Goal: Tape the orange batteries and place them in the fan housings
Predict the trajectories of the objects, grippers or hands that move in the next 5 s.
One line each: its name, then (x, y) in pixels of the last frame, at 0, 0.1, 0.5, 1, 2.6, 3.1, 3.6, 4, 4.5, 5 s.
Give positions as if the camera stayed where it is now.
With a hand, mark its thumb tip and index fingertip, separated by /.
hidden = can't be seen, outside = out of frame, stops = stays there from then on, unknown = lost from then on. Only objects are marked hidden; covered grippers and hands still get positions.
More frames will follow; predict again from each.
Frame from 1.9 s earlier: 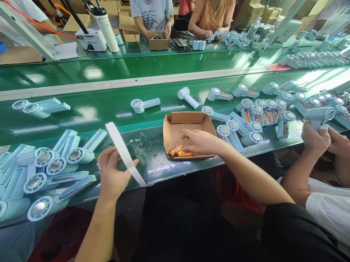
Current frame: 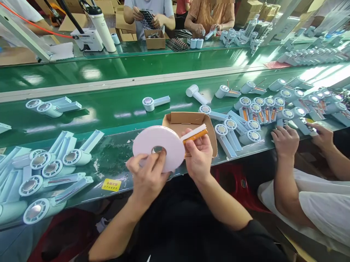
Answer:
white foam tape roll: (159, 150) (162, 153) (135, 154) (132, 150) hidden hidden (135, 145) (140, 144) (142, 146) (160, 154)
orange battery: (196, 134) (194, 132) (231, 115) (212, 107) (198, 95) stops
orange battery: (182, 154) (182, 154) (182, 154) (182, 154) (182, 154) (182, 154) (177, 154) (178, 153) (193, 128) (195, 133)
light blue fan housing: (155, 103) (155, 103) (155, 103) (163, 97) (192, 93) stops
left hand: (168, 163)/(165, 150) (173, 165)/(167, 153) (141, 144)/(141, 135) (164, 108)/(163, 108) unknown
right hand: (183, 139)/(186, 128) (184, 136)/(187, 128) (228, 113)/(237, 97) (209, 111)/(211, 101) (215, 167)/(206, 173) unknown

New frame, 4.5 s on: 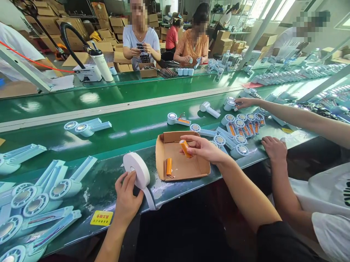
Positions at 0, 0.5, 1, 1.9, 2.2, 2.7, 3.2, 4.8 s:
white foam tape roll: (136, 170) (154, 178) (159, 180) (151, 183) (123, 178) stops
orange battery: (185, 148) (185, 155) (175, 162) (235, 132) (215, 147) (217, 137) (164, 117) (177, 119)
light blue fan housing: (92, 129) (92, 129) (92, 129) (92, 129) (92, 129) (120, 119) (146, 120) (172, 117)
left hand: (139, 184)/(139, 172) (149, 194)/(156, 181) (149, 196)/(161, 182) (156, 207)/(155, 184) (116, 143)/(117, 139) (124, 127)/(127, 126) (148, 130)/(149, 131) unknown
right hand: (185, 149)/(179, 139) (189, 159)/(183, 159) (185, 174)/(175, 181) (227, 137)/(230, 136) (213, 149)/(221, 139) (220, 143)/(229, 134) (161, 120)/(161, 111) (182, 172)/(183, 172)

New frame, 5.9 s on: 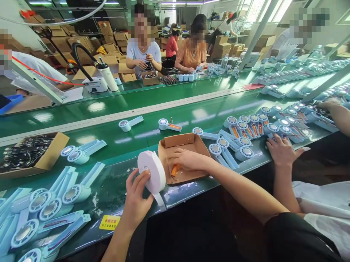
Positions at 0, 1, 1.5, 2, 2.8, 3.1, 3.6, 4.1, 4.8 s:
white foam tape roll: (151, 172) (156, 176) (145, 175) (134, 175) (135, 172) stops
orange battery: (175, 170) (183, 167) (208, 144) (213, 159) (225, 143) (173, 121) (168, 126) (169, 128) hidden
light blue fan housing: (130, 123) (130, 123) (130, 123) (130, 123) (153, 126) (159, 127) (163, 130) (167, 130) (167, 125)
left hand: (150, 184)/(151, 174) (150, 191)/(162, 182) unknown
right hand: (175, 169)/(170, 169) (179, 179)/(175, 165) (206, 148)/(202, 144) (209, 167)/(209, 146) (219, 151)/(220, 133) (170, 126)/(167, 114) (166, 130)/(165, 126) (169, 132)/(165, 127) (168, 135)/(170, 131)

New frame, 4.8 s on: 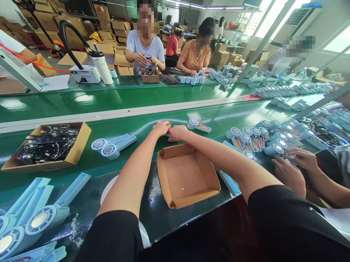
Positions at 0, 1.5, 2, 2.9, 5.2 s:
white foam tape roll: (109, 191) (129, 189) (146, 191) stops
shallow cardboard tray: (188, 175) (188, 175) (190, 178) (216, 199) outside
light blue fan housing: (168, 131) (194, 132) (194, 132) (194, 132) hidden
light blue fan housing: (118, 148) (93, 208) (106, 203) (106, 200) (106, 200)
left hand: (171, 129)/(169, 128) (107, 186)/(95, 182) (116, 212)/(110, 193) (125, 228)/(119, 209) outside
right hand: (169, 141)/(170, 136) (123, 223)/(114, 211) (203, 193)/(195, 182) (252, 213)/(235, 202) outside

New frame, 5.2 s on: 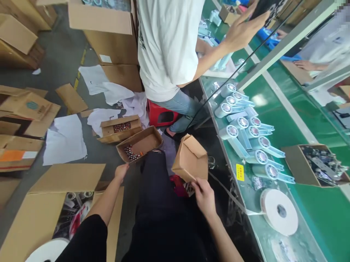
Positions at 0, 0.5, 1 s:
shallow cardboard tray: (191, 159) (167, 150) (163, 154)
right hand: (194, 181)/(189, 179) (165, 149)/(167, 146) (160, 140)/(161, 140)

